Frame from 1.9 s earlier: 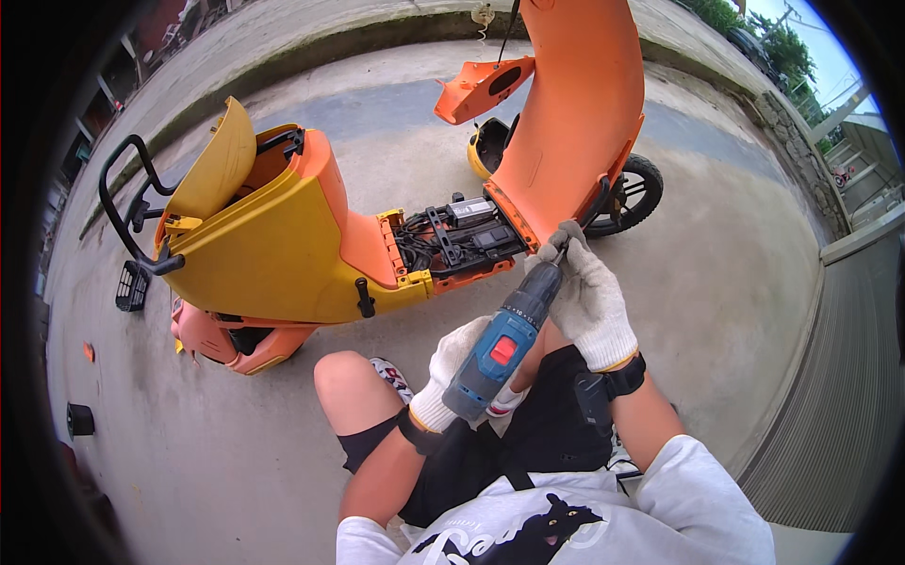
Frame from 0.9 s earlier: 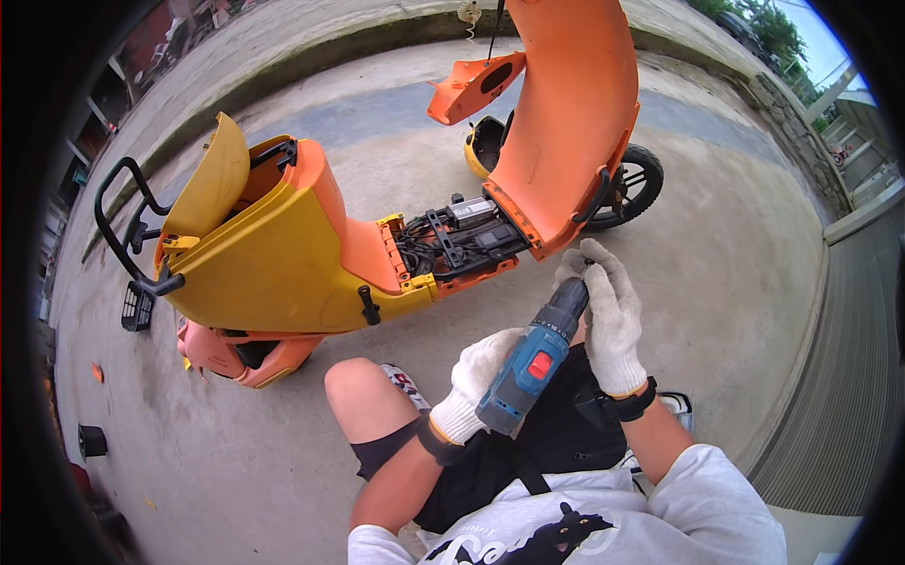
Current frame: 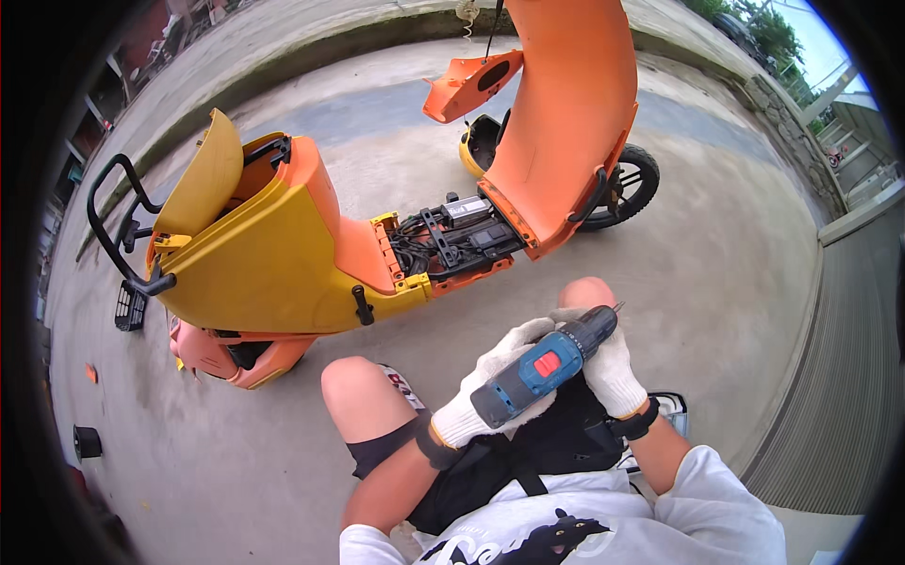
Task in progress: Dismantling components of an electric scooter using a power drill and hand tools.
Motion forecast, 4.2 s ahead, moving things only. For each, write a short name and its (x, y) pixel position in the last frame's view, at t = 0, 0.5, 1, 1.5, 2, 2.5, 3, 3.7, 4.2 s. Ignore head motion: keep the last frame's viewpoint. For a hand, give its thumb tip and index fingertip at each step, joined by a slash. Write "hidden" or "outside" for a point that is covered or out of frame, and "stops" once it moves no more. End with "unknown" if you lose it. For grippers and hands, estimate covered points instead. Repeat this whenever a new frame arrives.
blue cordless power drill: (544, 367) (549, 376) (546, 378) (541, 376) (537, 367) (624, 358) (649, 356) (649, 366) (646, 365)
small dark screw: hidden hidden hidden hidden hidden hidden (551, 343) (384, 317) hidden
left hand: (548, 390)/(553, 331) (549, 396)/(556, 336) (551, 398)/(557, 342) (551, 393)/(552, 347) (549, 383)/(537, 329) (539, 385)/(539, 364) (540, 359)/(540, 339) (351, 308)/(354, 293) (272, 343)/(279, 336)
right hand: (566, 322)/(562, 308) (564, 335)/(552, 320) (559, 346)/(546, 326) (562, 349)/(546, 336) (530, 415)/(533, 373) (592, 381)/(576, 359) (630, 393)/(603, 341) (637, 386)/(603, 362) (633, 387)/(593, 366)

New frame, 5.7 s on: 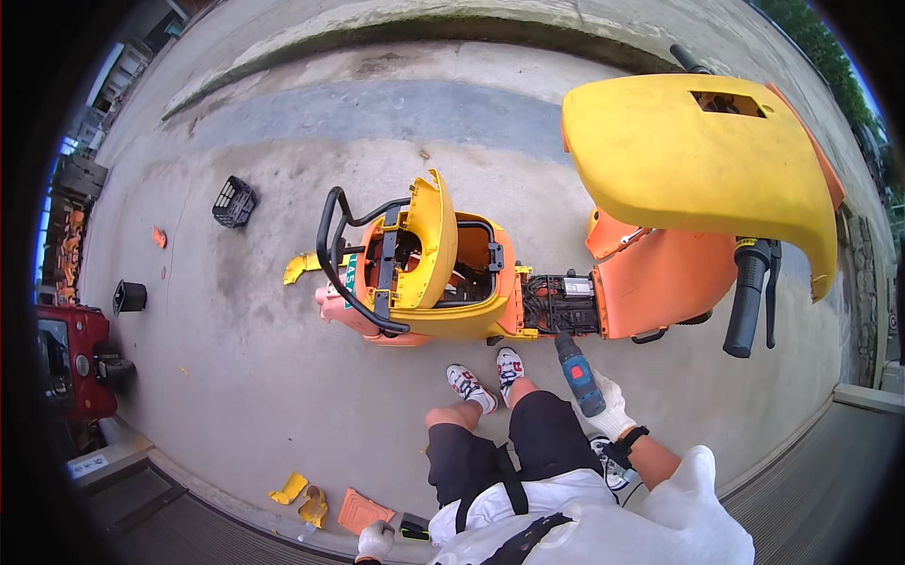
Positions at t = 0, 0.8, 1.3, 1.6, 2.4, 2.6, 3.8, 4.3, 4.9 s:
blue cordless power drill: (578, 376) (490, 414) (383, 402) (358, 353) (258, 331) (244, 329) (288, 209) (335, 159) (383, 112)
left hand: (386, 531)/(390, 531) (308, 507)/(315, 503) (248, 430)/(255, 427) (211, 380)/(217, 384) (191, 227)/(192, 232) (197, 184)/(206, 181) (416, 79)/(413, 83) (453, 122)/(447, 130) (474, 166)/(476, 164)
right hand: (574, 394)/(583, 376) (486, 437)/(501, 430) (379, 424)/(396, 418) (342, 369)/(365, 368) (243, 334)/(243, 338) (227, 328)/(232, 339) (279, 190)/(280, 201) (338, 144)/(335, 153) (393, 116)/(395, 117)

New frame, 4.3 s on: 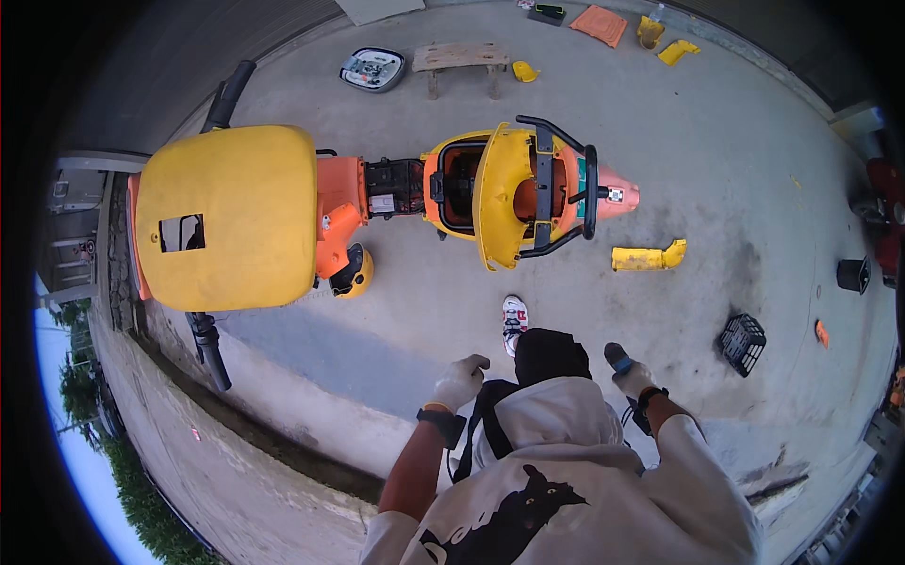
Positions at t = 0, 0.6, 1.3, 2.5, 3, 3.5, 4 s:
blue cordless power drill: (619, 360) (561, 405) (460, 440) (476, 503) (421, 528) (364, 496) (338, 476)
small dark screw: hidden hidden hidden hidden (371, 502) (301, 453) (298, 416)
left hand: (476, 368)/(485, 362) (463, 323)/(462, 328) (488, 220)/(482, 210) (455, 421)/(481, 411) (349, 504)/(384, 487) (283, 452)/(312, 439) (282, 413)/(309, 400)
right hand: (614, 376)/(620, 369) (550, 398)/(548, 399) (447, 432)/(449, 435) (472, 501)/(488, 493) (412, 533)/(420, 525) (354, 500)/(365, 493) (335, 484)/(341, 476)

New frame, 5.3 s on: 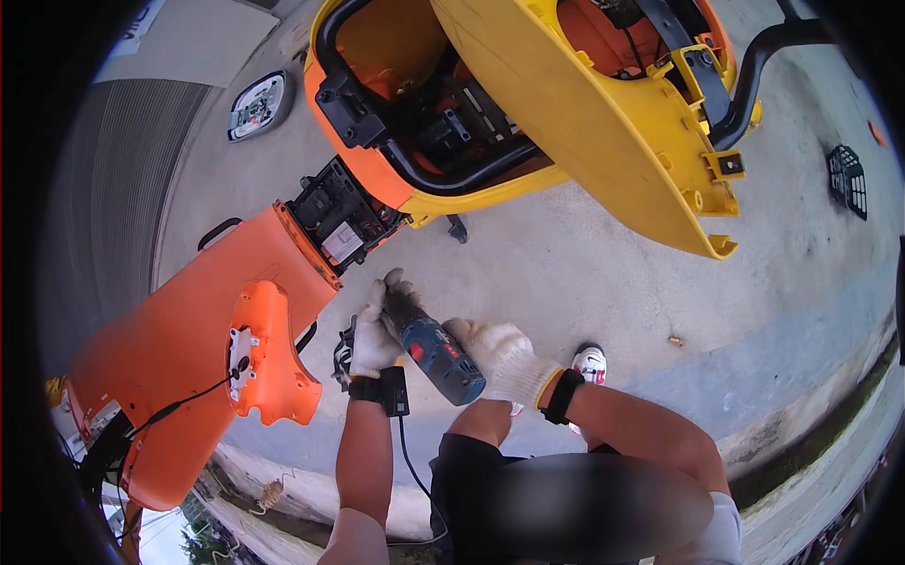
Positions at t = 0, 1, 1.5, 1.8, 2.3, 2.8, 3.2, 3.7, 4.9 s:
blue cordless power drill: (434, 349) (396, 268) (373, 260) (340, 273) (335, 339) (355, 360) (350, 377) (357, 374) (310, 332)
left hand: (373, 286)/(397, 275) (333, 281)/(339, 261) (342, 286)/(348, 278) (340, 287)/(343, 278) (366, 356)/(352, 330) (390, 356)/(372, 347) (383, 371)/(365, 361) (391, 368)/(373, 356) (328, 332)/(332, 325)
right hand: (458, 364)/(456, 337) (408, 285)/(395, 269) (379, 285)/(375, 264) (347, 304)/(357, 297) (359, 352)/(361, 329) (363, 346)/(359, 339) (336, 279)/(335, 272) (332, 283)/(330, 272) (340, 287)/(347, 273)

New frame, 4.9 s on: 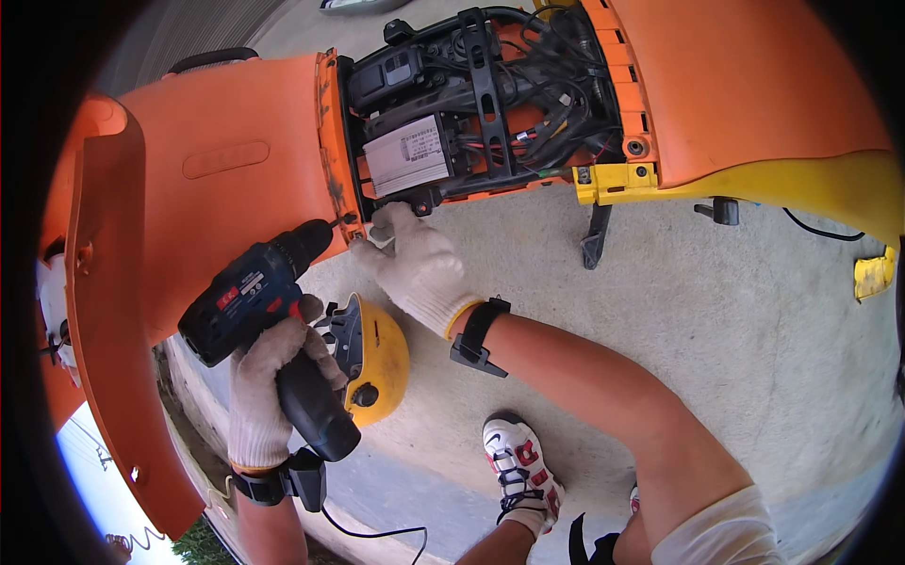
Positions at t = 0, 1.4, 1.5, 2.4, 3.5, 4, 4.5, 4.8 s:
blue cordless power drill: (259, 304) (249, 284) (248, 282) (276, 298) (244, 230) (241, 258) (240, 229) (247, 224)
left hand: (292, 322)/(310, 307) (271, 295)/(295, 294) (265, 291)/(291, 290) (297, 312)/(321, 253) (239, 211)/(220, 193) (230, 236)/(217, 220) (243, 205)/(225, 190) (269, 293)/(270, 284)
right hand: (360, 242)/(383, 224) (366, 245)/(382, 225) (367, 245)/(383, 225) (372, 345)/(405, 293) (305, 176)/(279, 147) (257, 178)/(238, 162) (302, 157)/(294, 143) (281, 165)/(273, 150)

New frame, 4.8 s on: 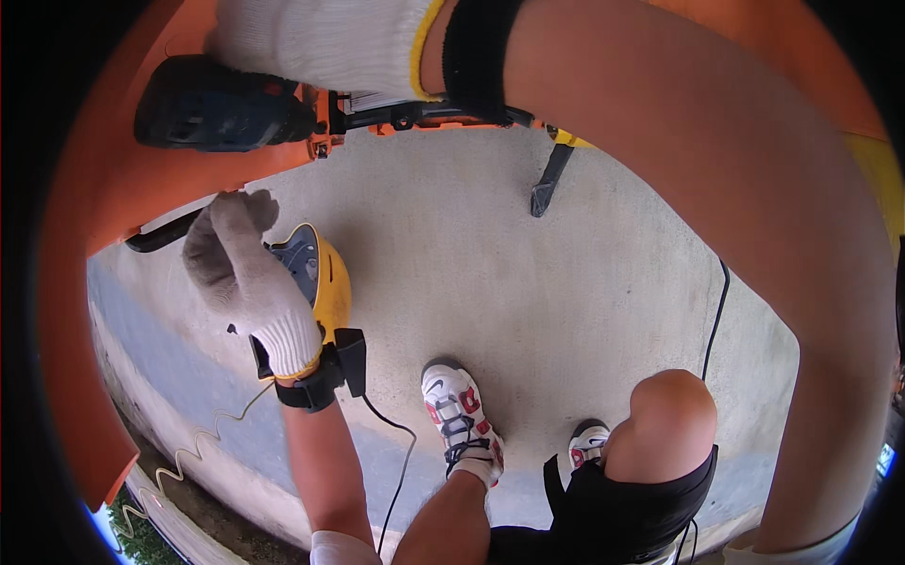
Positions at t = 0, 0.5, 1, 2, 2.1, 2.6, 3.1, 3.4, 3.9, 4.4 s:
blue cordless power drill: (223, 106) (218, 115) (235, 109) (220, 98) (230, 100) (218, 105) (211, 131) (218, 111) (219, 108) (216, 100)
left hand: (223, 196)/(221, 191) (266, 143)/(269, 163) (303, 156)/(271, 153) (298, 111)/(263, 79) (294, 111)/(258, 82) (281, 111)/(236, 81) (258, 125)/(221, 107) (276, 182)/(275, 186) (303, 136)/(299, 143) (326, 141)/(302, 136)
right hand: (286, 44)/(277, 32) (269, 48)/(258, 38) (309, 36)/(303, 28) (314, 47)/(313, 22) (311, 36)/(301, 19) (255, 46)/(248, 41) (212, 65)/(212, 57) (259, 35)/(253, 31) (261, 34)/(252, 24) (269, 49)/(256, 34)

